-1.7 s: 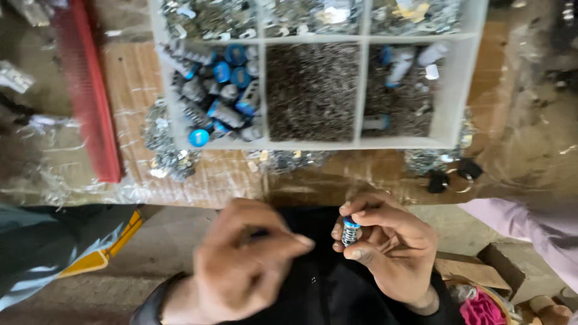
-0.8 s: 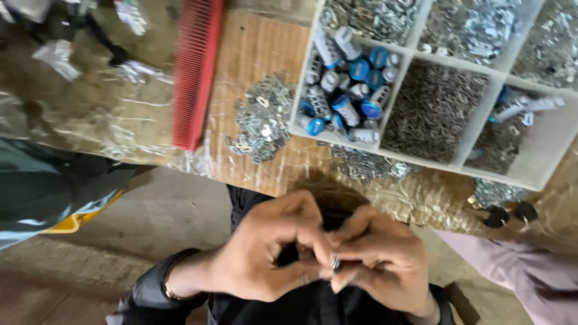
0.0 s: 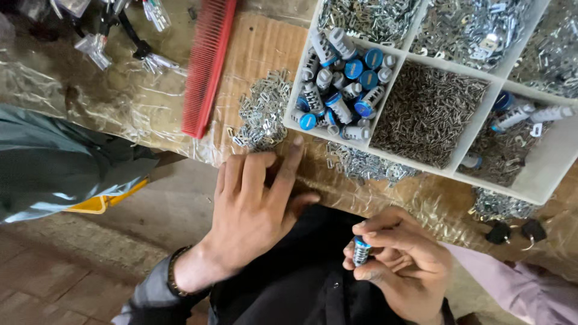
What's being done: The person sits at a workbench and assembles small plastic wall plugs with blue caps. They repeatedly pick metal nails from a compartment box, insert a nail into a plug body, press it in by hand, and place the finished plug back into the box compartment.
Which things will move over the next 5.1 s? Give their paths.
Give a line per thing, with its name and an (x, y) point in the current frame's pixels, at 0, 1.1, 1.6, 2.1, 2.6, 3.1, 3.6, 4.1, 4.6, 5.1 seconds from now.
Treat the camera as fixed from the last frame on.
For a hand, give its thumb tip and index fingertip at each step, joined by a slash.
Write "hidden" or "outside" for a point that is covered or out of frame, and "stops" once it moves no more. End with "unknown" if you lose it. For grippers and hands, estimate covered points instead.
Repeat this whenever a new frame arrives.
grey slotted plug with blue cap: (360, 251) (366, 246) (509, 287) (361, 252) (396, 287) hidden hidden hidden hidden hidden
grey slotted plug with blue cap: (512, 117) (512, 117) (512, 117) (512, 117) (512, 117) (512, 117) (558, 91) (493, 114) (478, 125) (483, 127)
black-headed keys on a ring: (515, 232) (515, 232) (531, 236) (299, 218) (322, 277) hidden hidden hidden hidden hidden
left hand: (303, 201)/(291, 156) (359, 266)/(373, 257) (499, 258)/(529, 240) (340, 245)/(333, 229) (384, 306)/(365, 282) outside/(564, 310) outside (427, 126)/(427, 112) (438, 124)/(453, 100) (455, 133)/(465, 114)
right hand: (360, 270)/(370, 237) (364, 261)/(375, 236) (511, 282)/(519, 289) (377, 255)/(383, 248) (398, 291)/(409, 284) (498, 161)/(530, 146) (536, 103)/(576, 81) (482, 145)/(499, 106) (457, 142)/(498, 98) (477, 138)/(511, 103)

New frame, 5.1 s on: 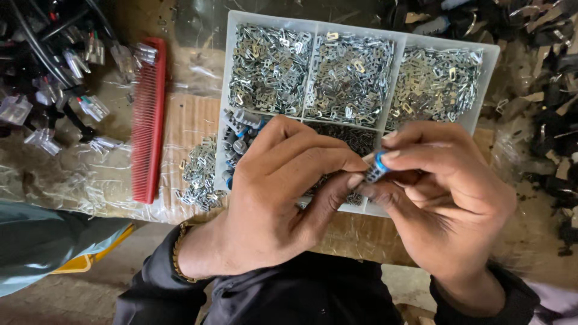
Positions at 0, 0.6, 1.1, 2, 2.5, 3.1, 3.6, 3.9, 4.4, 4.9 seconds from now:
grey slotted plug with blue cap: (377, 168) (371, 173) (377, 170) (363, 181) (395, 155) (379, 179) (376, 181) (375, 187) (390, 157) (376, 176)
left hand: (349, 179)/(349, 165) (356, 182)/(350, 166) (348, 178)/(347, 164) (345, 190)/(337, 181) (352, 165)/(345, 157) (360, 190)/(350, 178) (355, 191)/(341, 180) (358, 192)/(343, 177) (351, 167)/(353, 157) (356, 186)/(341, 173)
right hand: (375, 177)/(391, 148) (374, 185)/(386, 165) (381, 177)/(394, 153) (360, 188)/(374, 169) (387, 165)/(410, 136) (362, 185)/(387, 169) (367, 188)/(392, 169) (361, 188)/(386, 171) (385, 171)/(411, 137) (373, 181)/(396, 166)

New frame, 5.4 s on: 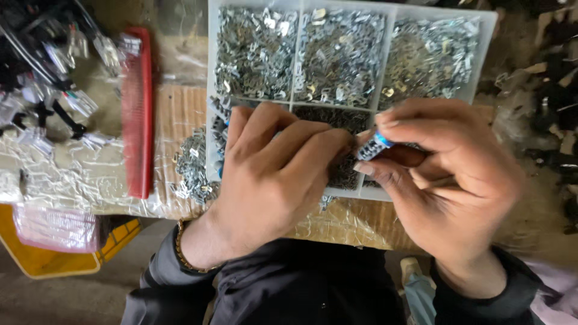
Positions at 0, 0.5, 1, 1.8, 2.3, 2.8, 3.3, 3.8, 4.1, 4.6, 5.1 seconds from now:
grey slotted plug with blue cap: (373, 147) (485, 282) (379, 281) (487, 218) (530, 248) (305, 288) (316, 266) (324, 268) (332, 285) (341, 290) (346, 277)
left hand: (333, 149)/(340, 131) (404, 214)/(400, 210) unknown
right hand: (376, 152)/(391, 124) (456, 284)/(497, 268) (371, 291)/(389, 278) (465, 231)/(511, 218) (522, 253)/(526, 220) (309, 299)/(312, 276) (313, 284)/(323, 257) (324, 288)/(330, 263) (337, 302)/(340, 273) (340, 302)/(347, 276) (341, 292)/(354, 259)

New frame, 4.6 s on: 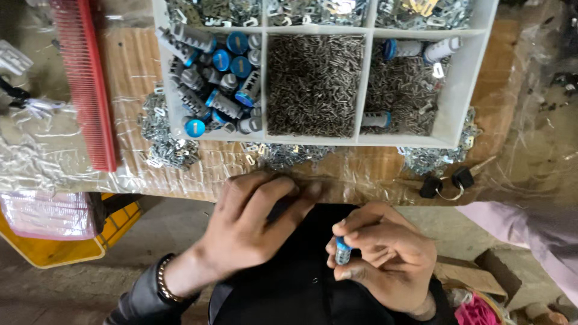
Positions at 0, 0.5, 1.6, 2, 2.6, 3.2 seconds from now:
grey slotted plug with blue cap: (343, 251) (348, 237) (390, 249) (385, 250) (381, 252) (361, 241)
left hand: (295, 210)/(303, 193) (295, 239)/(304, 229) (365, 212)/(378, 183) (364, 209)/(377, 170) (339, 209)/(349, 177) (299, 206)/(293, 199)
right hand: (343, 263)/(349, 235) (343, 253)/(356, 217) (385, 264)/(398, 237) (380, 269)/(395, 244) (374, 264)/(387, 243) (356, 256)/(371, 225)

